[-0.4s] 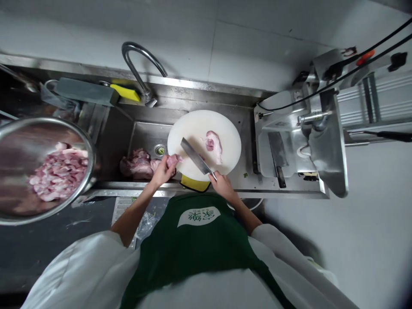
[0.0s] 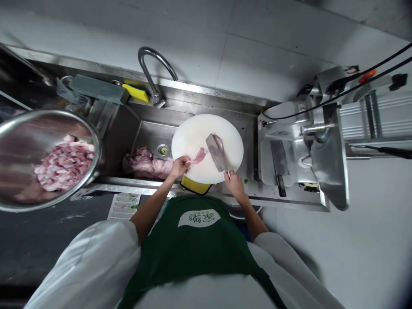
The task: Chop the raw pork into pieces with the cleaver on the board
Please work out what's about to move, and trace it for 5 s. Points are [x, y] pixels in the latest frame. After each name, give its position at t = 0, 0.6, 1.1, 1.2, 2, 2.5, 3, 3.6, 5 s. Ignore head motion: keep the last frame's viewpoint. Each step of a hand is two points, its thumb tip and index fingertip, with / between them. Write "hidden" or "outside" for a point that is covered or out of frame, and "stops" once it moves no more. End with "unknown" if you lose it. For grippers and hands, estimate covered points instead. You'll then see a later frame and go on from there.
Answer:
steel-handled cleaver: [218, 154] [203, 149] [195, 145] [195, 151] [190, 153] [198, 139] [187, 156] [186, 139] [226, 172]
thin raw pork strip: [198, 157] [192, 158] [191, 161] [191, 164] [186, 168] [188, 167] [182, 170] [183, 168] [194, 157]
small pile of chopped pork: hidden hidden hidden hidden [202, 153] [202, 153] [202, 153] [202, 153] [211, 152]
left hand: [195, 162]/[190, 161] [182, 165]/[180, 165] [182, 167]/[179, 168] [182, 168]/[179, 168] [182, 170]/[178, 169] [183, 171]/[179, 171] [181, 171]/[181, 170] [161, 173]/[160, 174] [194, 156]/[191, 156]
right hand: [224, 173]/[227, 175] [215, 168]/[217, 170] [206, 167]/[209, 168] [205, 169]/[208, 170] [203, 170]/[205, 171] [207, 169]/[210, 170] [197, 175]/[201, 176] [197, 172]/[201, 172] [233, 193]/[234, 200]

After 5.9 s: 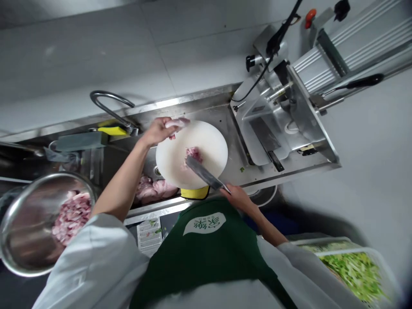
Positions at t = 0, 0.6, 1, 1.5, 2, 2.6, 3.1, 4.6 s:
steel-handled cleaver: [203, 173] [199, 155] [177, 161] [173, 165] [201, 157] [189, 146] [188, 152] [191, 164]
fatty raw pork strip: [176, 124] [176, 175] [173, 181] [172, 182] [178, 176] [184, 168] [181, 171] [181, 176]
small pile of chopped pork: [193, 155] [200, 150] [195, 153] [195, 153] [204, 148] [197, 153] stops
left hand: [178, 128]/[175, 130] [171, 186]/[169, 192] [174, 193]/[174, 197] [172, 193]/[173, 196] unknown
right hand: [221, 190]/[223, 193] [213, 173]/[216, 174] [192, 177]/[196, 176] [188, 180]/[192, 180] [213, 175]/[217, 175] [203, 169]/[208, 169] [201, 167]/[205, 167] [204, 179]/[208, 179]

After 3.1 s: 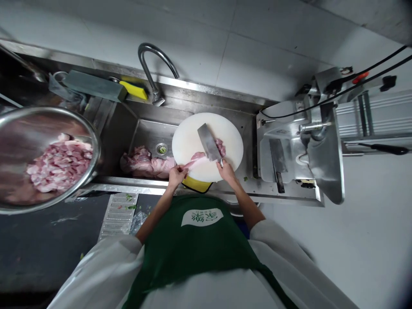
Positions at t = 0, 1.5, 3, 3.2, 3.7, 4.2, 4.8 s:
steel-handled cleaver: [210, 143] [208, 156] [196, 157] [195, 155] [217, 149] [201, 158] [192, 160]
fatty raw pork strip: [196, 159] [196, 163] [189, 166] [191, 164] [194, 162] [190, 165] [187, 170]
left hand: [189, 168]/[187, 170] [185, 169]/[185, 167] [171, 170]/[172, 171] [191, 167]/[192, 166] [192, 169]/[192, 166] [191, 172]/[192, 170] [186, 170]/[187, 170]
right hand: [217, 163]/[219, 164] [217, 175]/[219, 176] [205, 177]/[208, 176] [206, 177]/[208, 177] [225, 173]/[227, 176] [213, 177]/[215, 179] [203, 180]/[206, 181]

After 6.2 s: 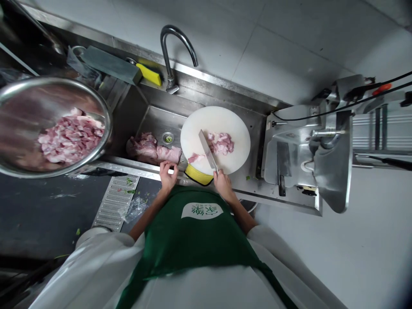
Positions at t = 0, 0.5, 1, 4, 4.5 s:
steel-handled cleaver: [207, 150] [190, 149] [226, 144] [213, 145] [215, 147]
left hand: [176, 165]/[176, 165] [182, 164]/[182, 163] [195, 160]/[196, 159] unknown
right hand: [217, 171]/[219, 173] [200, 169]/[203, 170] [233, 164]/[233, 169] [206, 160]/[209, 171] [207, 162]/[206, 172]

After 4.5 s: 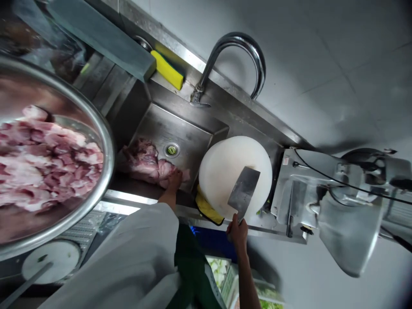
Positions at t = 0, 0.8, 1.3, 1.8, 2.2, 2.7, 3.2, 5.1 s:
steel-handled cleaver: [243, 192] [258, 202] [269, 214] [266, 213] [264, 210] [264, 206] [261, 203] [265, 202]
large raw pork chunk: [174, 175] [233, 192] [254, 196] [270, 203] [287, 211] [262, 202] [259, 200] [263, 197]
left hand: [180, 178]/[181, 174] [231, 177]/[229, 166] [236, 182]/[235, 169] unknown
right hand: [234, 213]/[232, 225] [252, 224]/[250, 229] [260, 232]/[260, 239] [255, 232]/[256, 238] [255, 227]/[255, 234] [255, 223]/[256, 229] [253, 220]/[253, 226] [258, 222]/[258, 223]

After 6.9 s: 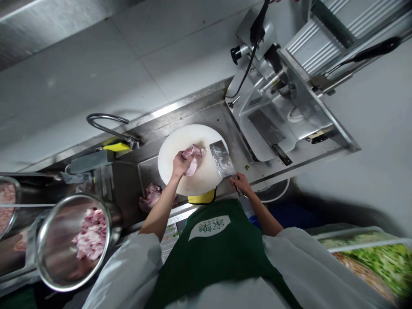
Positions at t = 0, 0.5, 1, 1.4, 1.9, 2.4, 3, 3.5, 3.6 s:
steel-handled cleaver: [223, 160] [224, 158] [203, 155] [198, 164] [198, 149] [190, 135] stops
black-handled cleaver: [267, 131] [267, 131] [267, 131] [267, 131] [267, 131] [267, 131] [265, 132] [211, 156] [203, 161]
large raw pork chunk: [192, 159] [196, 168] [195, 169] [191, 170] [191, 169] [190, 168] [190, 169] stops
left hand: [195, 158]/[189, 154] [187, 166]/[183, 158] [200, 163]/[196, 152] [193, 165]/[191, 157] [188, 168]/[190, 169] [186, 169]/[187, 167] [182, 171]/[184, 168] [167, 176]/[163, 167] [188, 166]/[185, 155]
right hand: [229, 177]/[233, 180] [230, 171]/[234, 176] [211, 172]/[212, 175] [213, 183]/[214, 185] [217, 170]/[219, 173] [206, 149]/[209, 154] [273, 158]/[277, 147] [216, 170]/[217, 173] [206, 172]/[207, 174]

